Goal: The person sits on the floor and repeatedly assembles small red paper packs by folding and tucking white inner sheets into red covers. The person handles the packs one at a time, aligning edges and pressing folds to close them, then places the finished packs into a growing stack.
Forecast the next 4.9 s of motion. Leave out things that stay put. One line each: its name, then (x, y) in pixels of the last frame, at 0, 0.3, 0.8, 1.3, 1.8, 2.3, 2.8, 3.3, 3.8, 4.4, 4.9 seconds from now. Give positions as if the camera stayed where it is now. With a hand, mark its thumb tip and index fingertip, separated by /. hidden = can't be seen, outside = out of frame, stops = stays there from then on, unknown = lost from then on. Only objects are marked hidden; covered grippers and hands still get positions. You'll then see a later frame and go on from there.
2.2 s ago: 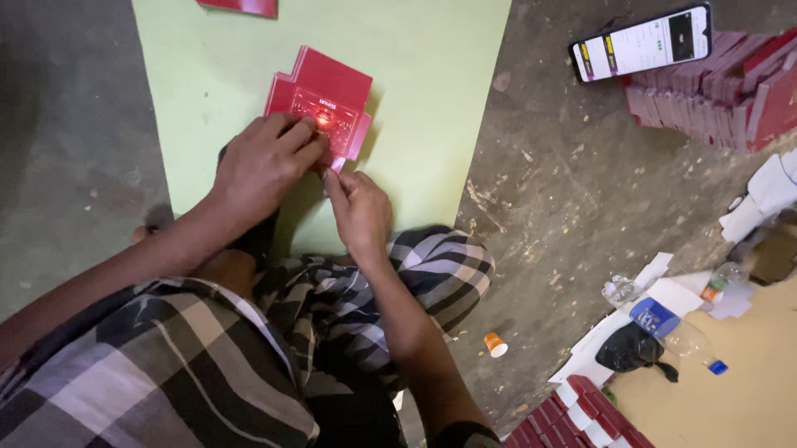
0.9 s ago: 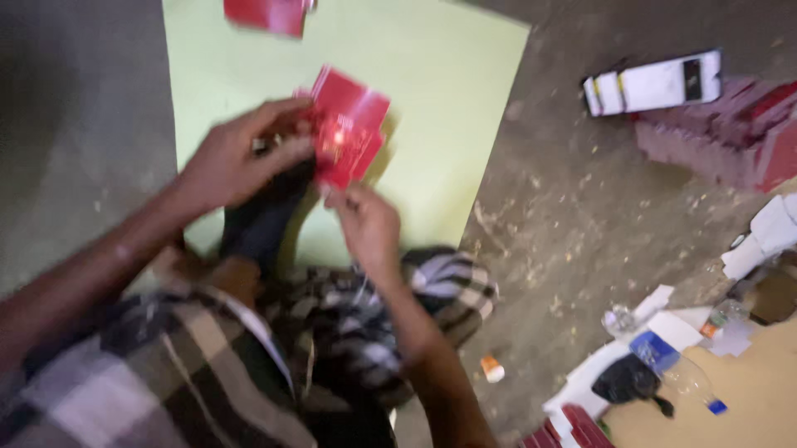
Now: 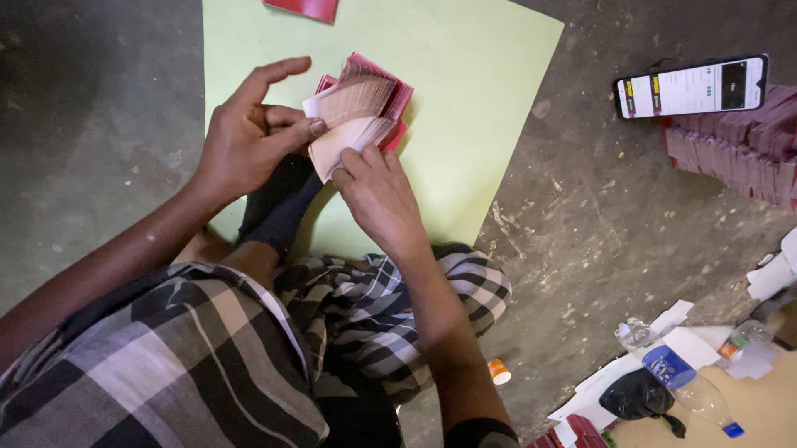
left hand: (313, 128)/(303, 65) (312, 122)/(298, 54) (313, 115)/(311, 67) (317, 110)/(323, 71) (321, 108)/(329, 73) (327, 103)/(337, 71) (330, 98)/(344, 70) (337, 101)/(349, 72) (341, 95)/(351, 69) (341, 98)/(350, 68) (351, 93)/(361, 68)

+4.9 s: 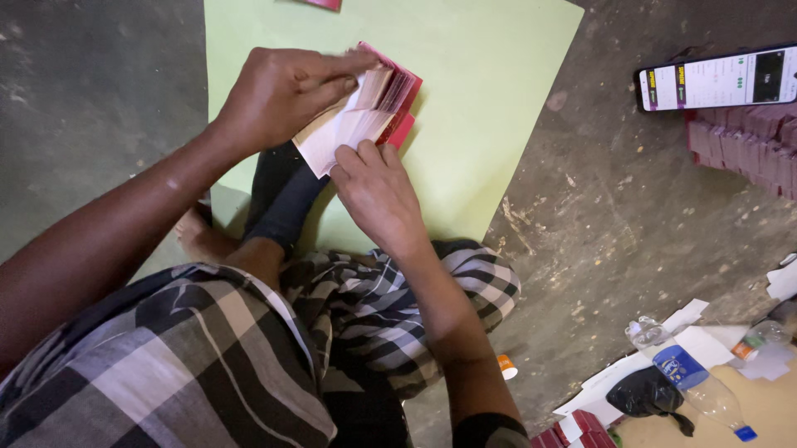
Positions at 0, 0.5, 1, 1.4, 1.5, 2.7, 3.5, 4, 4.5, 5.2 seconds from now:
left hand: (357, 86)/(367, 60) (367, 90)/(373, 60) (365, 93)/(372, 56) (349, 110)/(359, 74) (350, 164)/(363, 152) (333, 117)/(331, 45) (340, 99)/(351, 64) (338, 96)/(348, 52) (347, 97)/(358, 65) (351, 92)/(363, 61)
right hand: (340, 183)/(343, 181) (338, 183)/(342, 182) (339, 183)/(343, 182) (360, 176)/(373, 189) (370, 178)/(378, 183) (354, 184)/(354, 177) stops

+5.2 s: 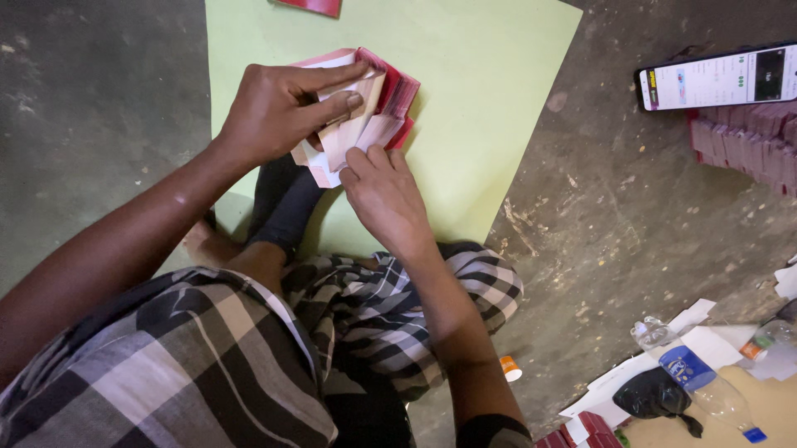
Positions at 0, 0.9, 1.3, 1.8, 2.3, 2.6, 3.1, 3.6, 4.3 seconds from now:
left hand: (350, 97)/(362, 66) (362, 91)/(365, 59) (354, 89)/(356, 56) (380, 112)/(355, 79) (374, 100)/(356, 75) (366, 98)/(370, 81) (366, 88)/(354, 76) (346, 140)/(347, 83) (281, 160)/(285, 144)
right hand: (349, 187)/(351, 184) (351, 188)/(352, 184) (364, 182)/(370, 194) (360, 188)/(358, 183) (360, 188)/(361, 184) (359, 188)/(361, 183) (371, 179)/(369, 174) (394, 136)/(393, 116) (347, 198)/(377, 163)

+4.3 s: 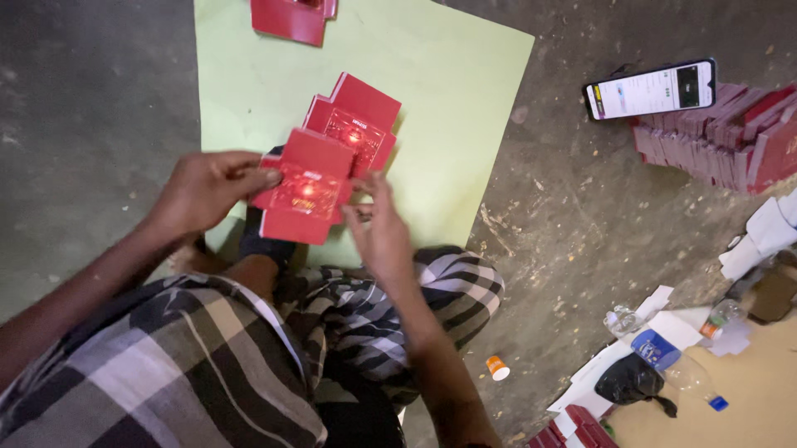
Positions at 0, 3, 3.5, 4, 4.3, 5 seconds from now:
small batch of red carton blanks: (304, 187) hidden (295, 26) stops
right hand: (339, 210)/(365, 176) (391, 36)/(405, 9) (372, 178)/(385, 135) (386, 175)/(391, 168) (356, 188)/(355, 204) (347, 185)/(350, 205)

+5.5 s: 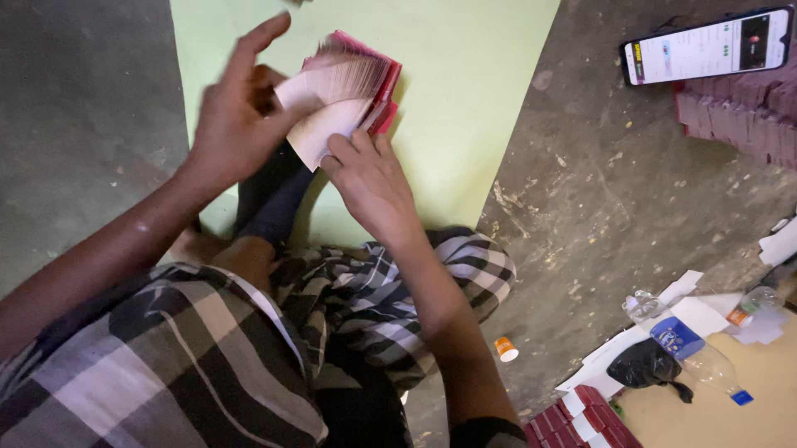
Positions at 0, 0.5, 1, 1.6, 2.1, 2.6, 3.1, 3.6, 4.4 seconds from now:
left hand: (305, 105)/(275, 23) (295, 110)/(278, 41) (303, 104)/(304, 64) (303, 91)/(306, 55) (309, 88)/(317, 53) (314, 82)/(323, 52) (323, 83)/(331, 53) (325, 77)/(335, 46) (336, 76)/(341, 46)

